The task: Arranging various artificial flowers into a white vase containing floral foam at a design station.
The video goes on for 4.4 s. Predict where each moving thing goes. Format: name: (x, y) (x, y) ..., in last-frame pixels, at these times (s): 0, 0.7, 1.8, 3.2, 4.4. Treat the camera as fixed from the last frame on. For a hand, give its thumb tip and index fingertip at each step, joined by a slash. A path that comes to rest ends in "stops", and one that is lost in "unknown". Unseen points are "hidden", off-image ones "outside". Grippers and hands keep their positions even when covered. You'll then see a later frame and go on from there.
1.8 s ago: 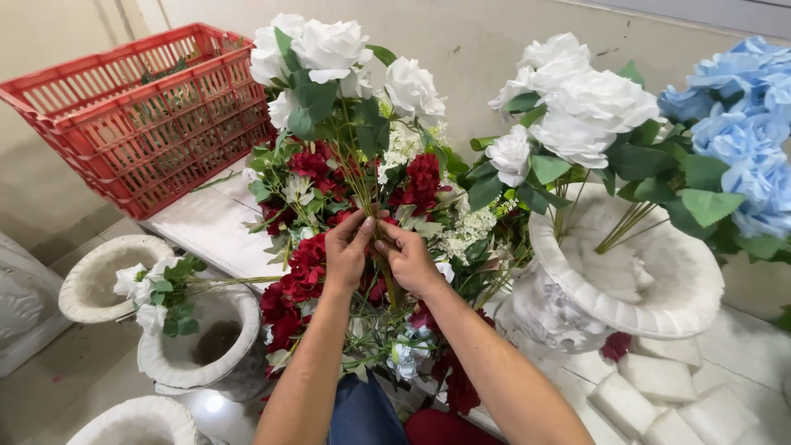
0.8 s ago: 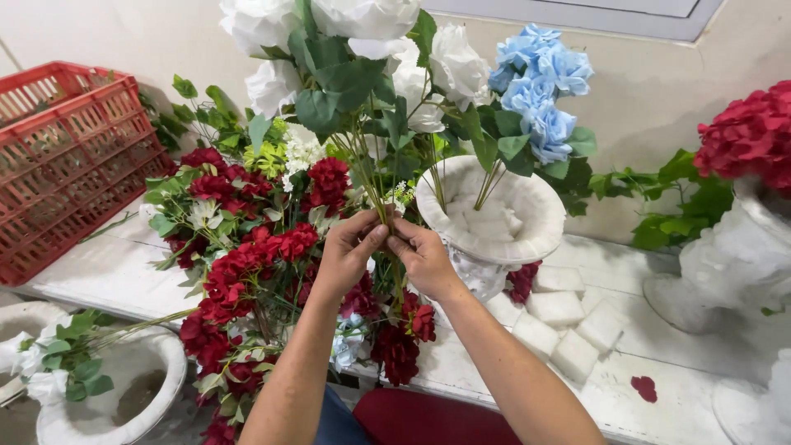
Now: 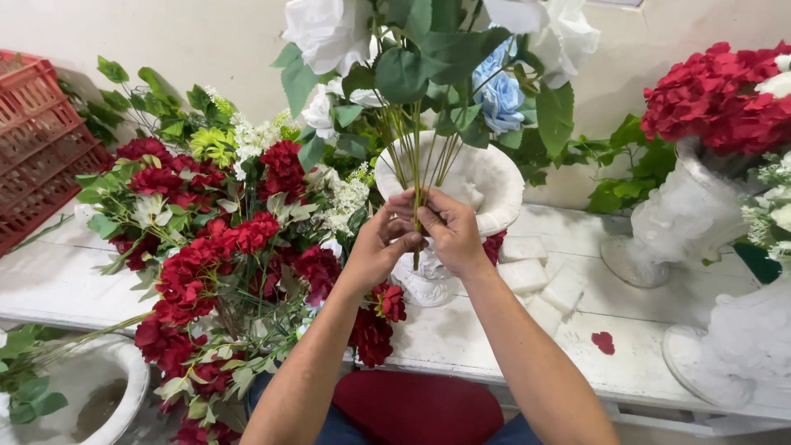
white artificial rose bunch: (426, 74) (461, 59) (474, 54) (476, 66) (466, 77)
left hand: (421, 232)/(417, 198) (441, 194)/(448, 182) (431, 189)/(440, 192) (433, 198)/(433, 196) (433, 203)/(436, 195)
right hand: (413, 202)/(400, 186) (433, 167)/(449, 153) (450, 176)/(419, 160) (447, 186)/(416, 164) (442, 187)/(411, 169)

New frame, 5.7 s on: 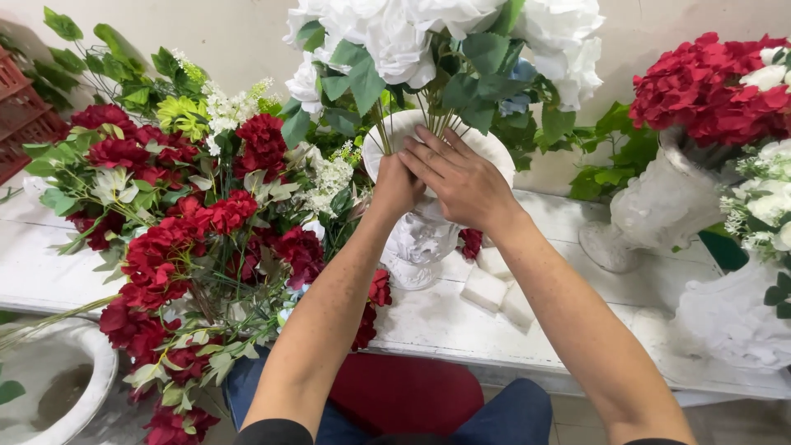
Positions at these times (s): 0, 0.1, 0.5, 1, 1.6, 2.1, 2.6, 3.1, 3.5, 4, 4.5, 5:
white artificial rose bunch: (463, 56) (462, 55) (461, 57) (464, 72) (462, 81) (459, 96) (450, 94) (437, 77) (436, 77) (436, 78) (429, 94) (431, 105)
left hand: (423, 175)/(422, 174) (423, 174)/(422, 173) (433, 169)/(431, 161) (429, 178)/(427, 173) (431, 169)/(428, 168) (431, 169)/(426, 170) (428, 166)/(429, 170) (423, 166)/(429, 162) (423, 169)/(425, 166) (421, 173)/(425, 169) (415, 176)/(419, 180) (415, 187)/(410, 159)
right hand: (437, 171)/(397, 151) (437, 170)/(397, 150) (434, 170)/(399, 147) (439, 168)/(398, 150) (446, 168)/(401, 151) (438, 178)/(394, 165) (411, 157)/(372, 136) (411, 125)/(369, 101) (419, 136)/(369, 111) (417, 133)/(367, 114) (409, 159)/(355, 138) (384, 176)/(339, 159)

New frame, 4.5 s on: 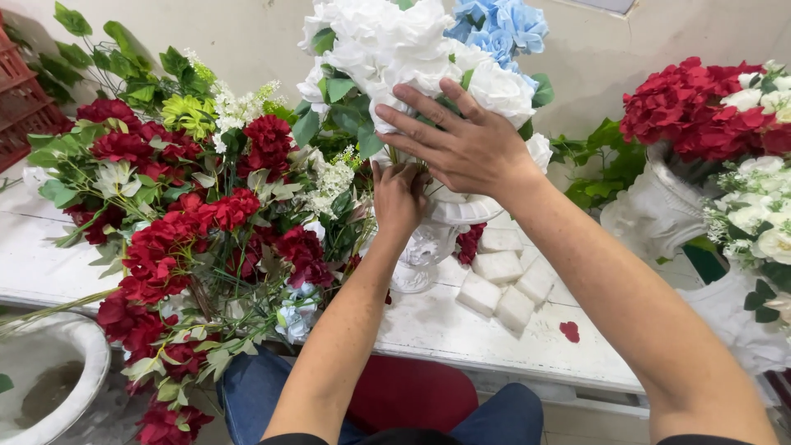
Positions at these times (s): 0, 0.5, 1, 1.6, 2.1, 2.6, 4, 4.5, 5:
white artificial rose bunch: (439, 96) (441, 107) (434, 111) (447, 114) (463, 118) (467, 134) (467, 135) (469, 139) (464, 129)
left hand: (420, 176)/(424, 180) (420, 186)/(416, 159) (425, 195)/(406, 172) (400, 111)/(411, 102) (446, 133)/(433, 123) (446, 140)/(449, 108) (457, 160)/(473, 116) (455, 159)/(464, 108) (444, 158)/(454, 110)
right hand: (420, 156)/(373, 132) (399, 168)/(359, 149) (407, 142)/(403, 70) (485, 102)/(463, 95) (501, 119)/(468, 99) (449, 180)/(457, 130) (473, 171)/(464, 132) (479, 172)/(477, 157) (473, 163)/(464, 121)

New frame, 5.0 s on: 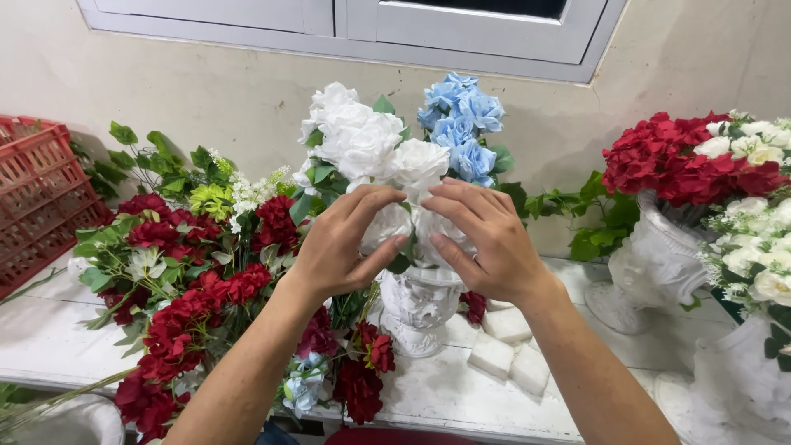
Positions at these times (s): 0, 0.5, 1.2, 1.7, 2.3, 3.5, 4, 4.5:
left hand: (405, 236)/(409, 196) (394, 210)/(414, 189) (409, 222)/(421, 193) (420, 228)/(427, 183) (418, 244)/(417, 192) (411, 230)/(415, 183) (397, 238)/(411, 184) (417, 267)/(424, 202)
right hand: (432, 238)/(421, 203) (440, 218)/(423, 200) (441, 218)/(415, 206) (428, 239)/(417, 223) (433, 220)/(412, 177) (425, 226)/(410, 187) (447, 218)/(439, 175) (445, 200)/(437, 160)

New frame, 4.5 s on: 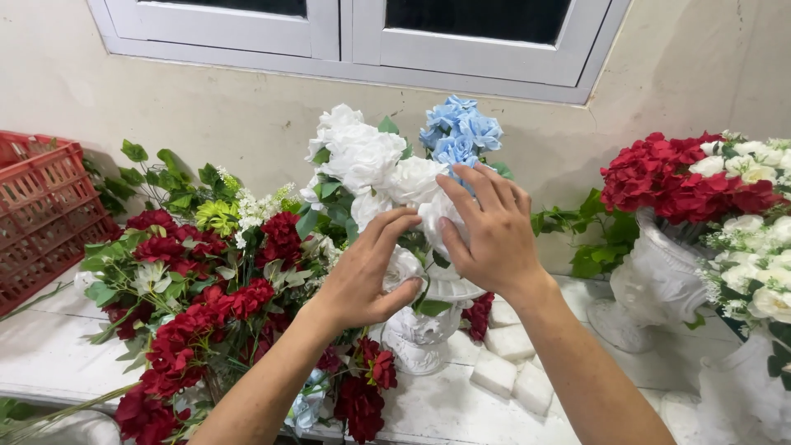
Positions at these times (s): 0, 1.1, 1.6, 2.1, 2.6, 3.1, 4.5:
white artificial rose bunch: (420, 222) (406, 221) (417, 218) (432, 219) (432, 224) (419, 225) (397, 230)
left hand: (418, 282)/(424, 219) (377, 231)/(360, 184) (400, 244)/(387, 178) (427, 264)/(432, 212) (422, 284)/(444, 233) (409, 262)/(420, 228) (350, 237)/(329, 229)
right hand: (444, 218)/(437, 179) (420, 232)/(424, 193) (469, 207)/(442, 179) (469, 221)/(453, 197) (465, 199)/(451, 188) (416, 210)/(395, 181) (395, 224)/(389, 190)

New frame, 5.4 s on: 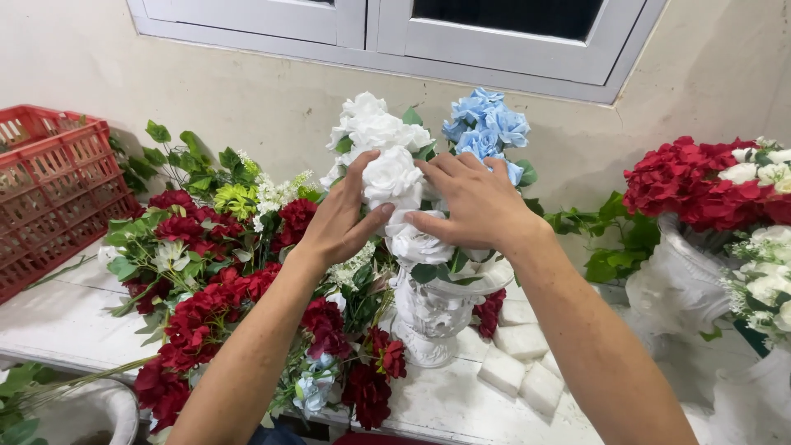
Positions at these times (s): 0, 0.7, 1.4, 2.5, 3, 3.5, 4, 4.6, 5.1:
white artificial rose bunch: (418, 213) (416, 212) (423, 212) (417, 204) (420, 199) (414, 196) (417, 194) (434, 151) (410, 147)
white carved urn vase: (436, 307) (436, 307) (436, 307) (436, 307) (436, 307) (425, 298) (426, 297) (432, 277) (425, 279)
left hand: (393, 209)/(377, 155) (376, 194)/(385, 151) (381, 197)/(384, 172) (404, 214)/(387, 148) (417, 289)/(414, 271) (482, 316)/(487, 277) (487, 284)/(478, 281) (478, 270)/(467, 237) (441, 262)/(438, 246)
right hand: (409, 216)/(416, 166) (405, 226)/(425, 206) (400, 233)/(405, 154) (405, 220)/(406, 154) (437, 218)/(434, 170) (414, 211)/(419, 169) (413, 203)/(418, 166) (462, 179)/(469, 130) (457, 190)/(457, 154)

